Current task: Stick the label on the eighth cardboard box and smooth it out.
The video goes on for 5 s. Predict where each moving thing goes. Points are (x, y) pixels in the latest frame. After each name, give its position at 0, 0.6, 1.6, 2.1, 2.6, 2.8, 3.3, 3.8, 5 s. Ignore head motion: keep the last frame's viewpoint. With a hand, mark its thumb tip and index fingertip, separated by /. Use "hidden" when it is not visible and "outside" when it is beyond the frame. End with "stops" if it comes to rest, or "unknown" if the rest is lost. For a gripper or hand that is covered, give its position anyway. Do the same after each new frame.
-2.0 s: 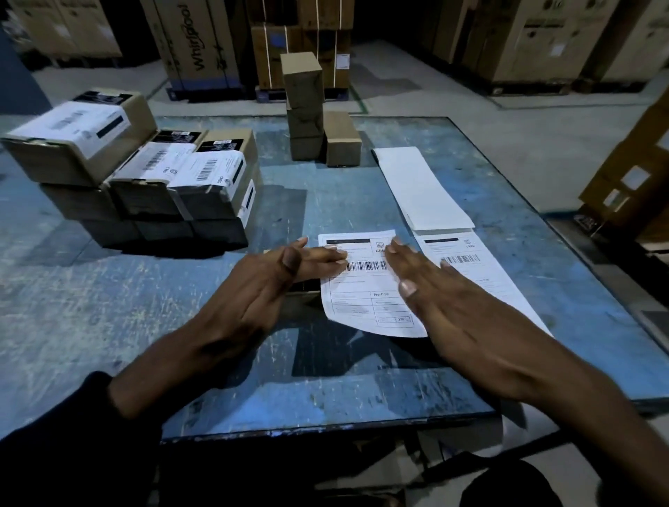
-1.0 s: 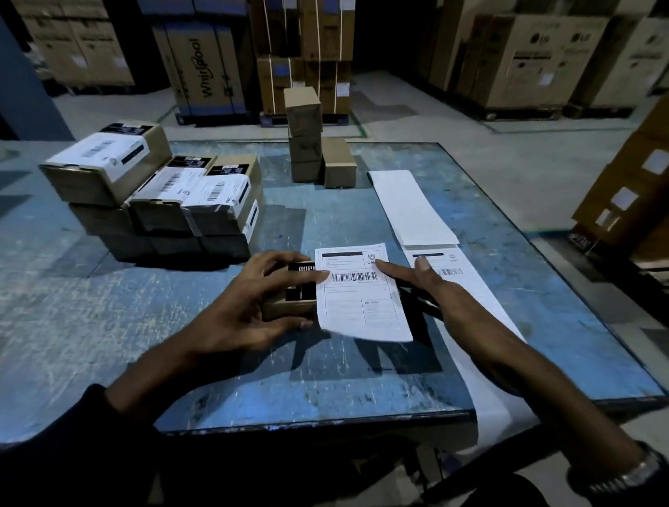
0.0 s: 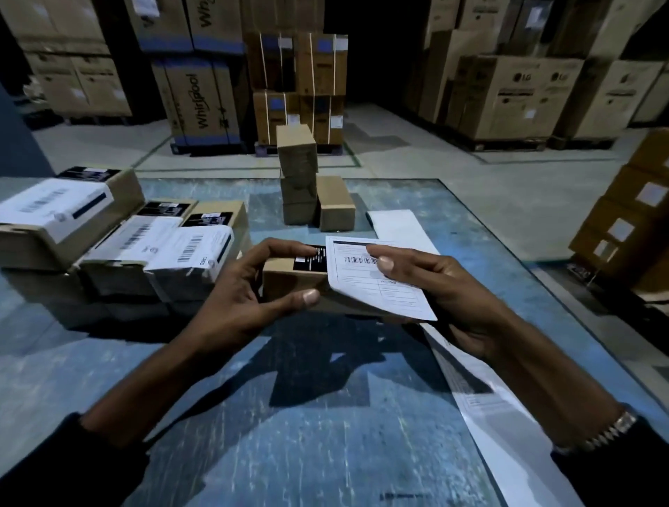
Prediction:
small cardboard box with black sticker: (337, 283) (330, 277) (319, 287) (325, 290) (324, 287) (322, 286) (327, 286) (339, 286) (347, 275)
white shipping label: (372, 277) (361, 279) (352, 286) (358, 289) (358, 289) (356, 287) (352, 284) (368, 287) (380, 273)
left hand: (309, 300)/(309, 259) (300, 286)/(302, 251) (307, 251)/(298, 262) (308, 251)/(298, 262) (307, 256)/(296, 255) (306, 255)/(297, 256) (343, 267)/(296, 255) (348, 296)/(309, 266) (330, 276)/(318, 257)
right hand: (386, 268)/(368, 256) (377, 281)/(370, 250) (363, 284)/(360, 257) (364, 277)/(359, 264) (358, 312)/(363, 261) (370, 287)/(362, 256) (361, 294)/(368, 248) (367, 278)/(373, 259) (371, 274)/(386, 227)

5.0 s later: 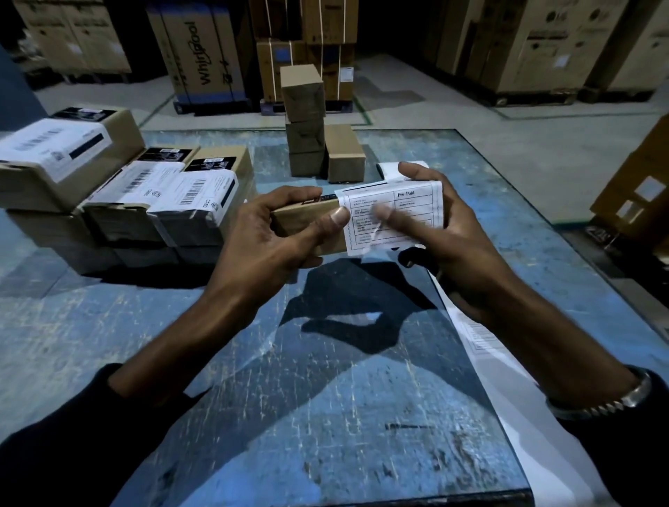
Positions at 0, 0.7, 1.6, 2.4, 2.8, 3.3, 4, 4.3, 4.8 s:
white shipping label: (391, 214) (387, 214) (372, 217) (382, 217) (382, 210) (395, 187) (384, 182) stops
left hand: (338, 216)/(325, 200) (332, 213)/(319, 201) (366, 217)/(312, 198) (355, 238)/(328, 211) (353, 241)/(328, 208) (357, 207)/(313, 206) (348, 198)/(303, 200) (347, 198)/(302, 197) (343, 198)/(305, 186)
right hand: (381, 212)/(398, 168) (371, 228)/(401, 164) (384, 187)/(387, 192) (402, 184)/(393, 197) (400, 178)/(386, 195) (380, 192)/(383, 194) (411, 174)/(393, 197) (427, 167)/(392, 198) (431, 164)/(391, 199)

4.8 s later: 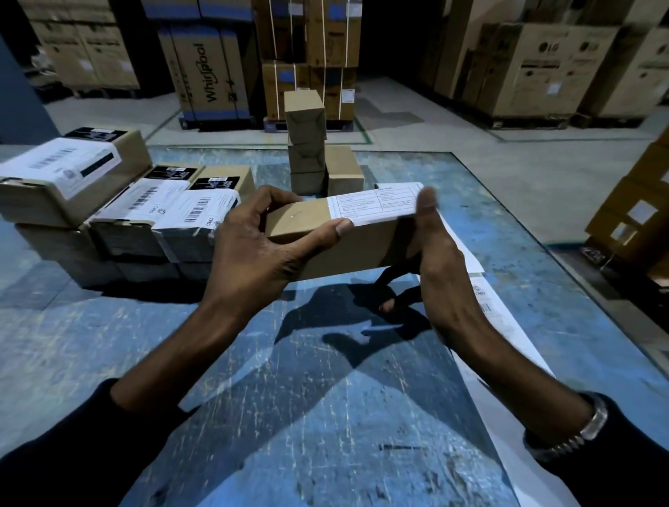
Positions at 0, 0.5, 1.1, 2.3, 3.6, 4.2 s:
small cardboard box with black sticker: (347, 231) (356, 227) (361, 222) (360, 241) (348, 229) (335, 250)
white shipping label: (376, 204) (383, 204) (387, 207) (391, 236) (376, 217) (366, 239)
left hand: (341, 220)/(304, 207) (352, 233)/(328, 197) (357, 239)/(331, 200) (355, 229)/(310, 213) (348, 232)/(283, 181) (332, 214)/(284, 195)
right hand: (423, 191)/(387, 221) (422, 201)/(399, 216) (428, 205)/(407, 202) (376, 219)/(406, 221) (380, 238)/(403, 197) (378, 218)/(386, 205)

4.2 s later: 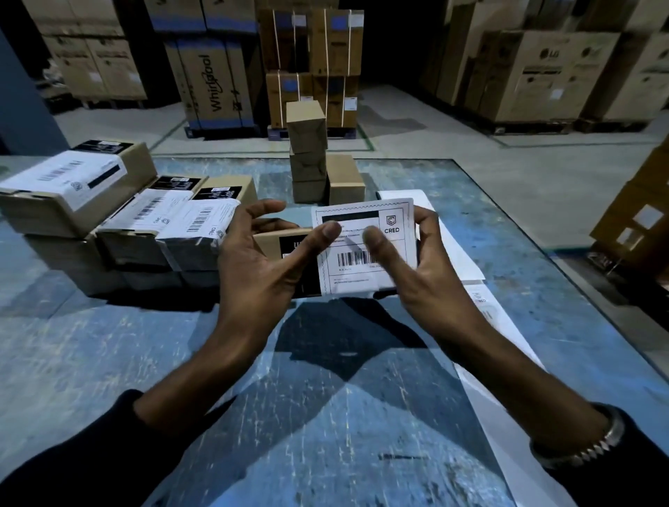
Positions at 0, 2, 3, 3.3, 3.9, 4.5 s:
white shipping label: (365, 248) (382, 270) (358, 277) (351, 279) (352, 274) (328, 272)
left hand: (330, 224)/(285, 205) (363, 264)/(314, 208) (342, 233)/(279, 208) (308, 217)/(274, 211) (290, 204)/(266, 193) (327, 228)/(300, 196)
right hand: (376, 227)/(385, 214) (417, 218)/(401, 235) (409, 236)/(388, 246) (403, 235)/(382, 249) (358, 248)/(372, 226) (349, 247)/(341, 238)

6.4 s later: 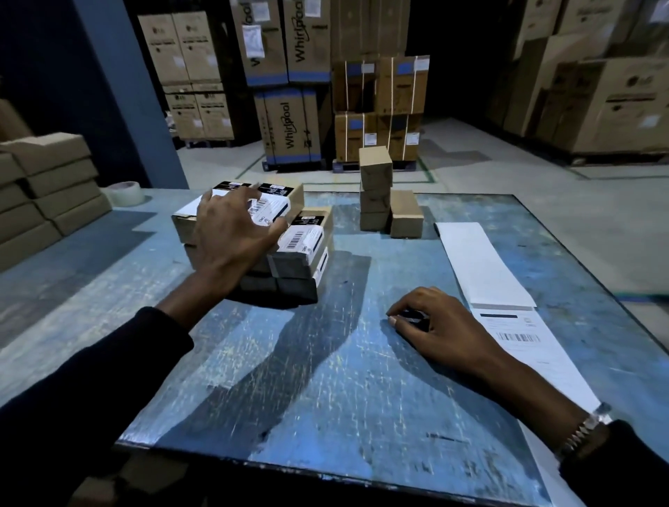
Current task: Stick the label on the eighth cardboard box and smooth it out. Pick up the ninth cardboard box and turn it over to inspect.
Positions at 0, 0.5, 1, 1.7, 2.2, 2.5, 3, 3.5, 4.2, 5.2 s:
small cardboard box with black sticker: (406, 213) (406, 213) (406, 213) (404, 213) (411, 215) (444, 264) (416, 316) (388, 342) (379, 345) (379, 345)
left hand: (287, 210)/(257, 197) (280, 211)/(248, 202) (333, 252)/(327, 241) (393, 351)/(386, 344) (390, 345)/(391, 337) (398, 348)/(388, 292) (400, 352)/(376, 273) (373, 359)/(370, 302) (554, 478)/(545, 466) outside
right hand: (393, 318)/(390, 318) (391, 322)/(391, 324) (400, 311)/(397, 314) (401, 225)/(420, 202) (410, 216)/(420, 224) (488, 234)/(484, 250) (459, 294)/(437, 309) (474, 276)/(477, 291) (558, 461)/(531, 421) outside/(556, 496)

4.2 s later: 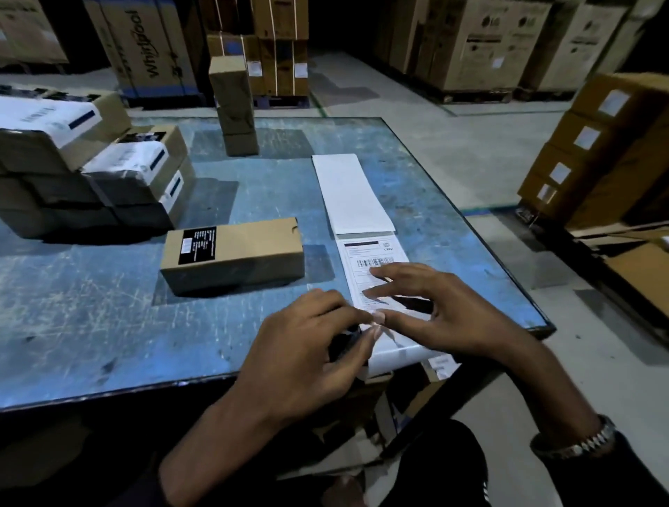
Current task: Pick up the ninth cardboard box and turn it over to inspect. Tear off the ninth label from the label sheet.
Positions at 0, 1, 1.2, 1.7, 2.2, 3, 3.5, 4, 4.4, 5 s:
white shipping label: (380, 274) (380, 274) (380, 274) (390, 301) (385, 295) (403, 285) (418, 271) (424, 269) (435, 256) (483, 223)
left hand: (373, 325)/(370, 320) (377, 381)/(384, 367) (379, 382)/(385, 369) (378, 384)/(382, 369) (378, 381)/(374, 378) (387, 348)/(378, 346) (391, 290)/(393, 245) (404, 330)/(369, 225) (408, 331)/(363, 211) (414, 328)/(368, 229)
right hand: (381, 314)/(368, 293) (390, 363)/(379, 340) (385, 359)/(379, 346) (389, 352)/(386, 347) (396, 308)/(397, 311) (431, 260)/(427, 264) (430, 242)/(431, 249) (448, 234)/(449, 242) (485, 223)/(477, 234) (534, 218)/(523, 222)

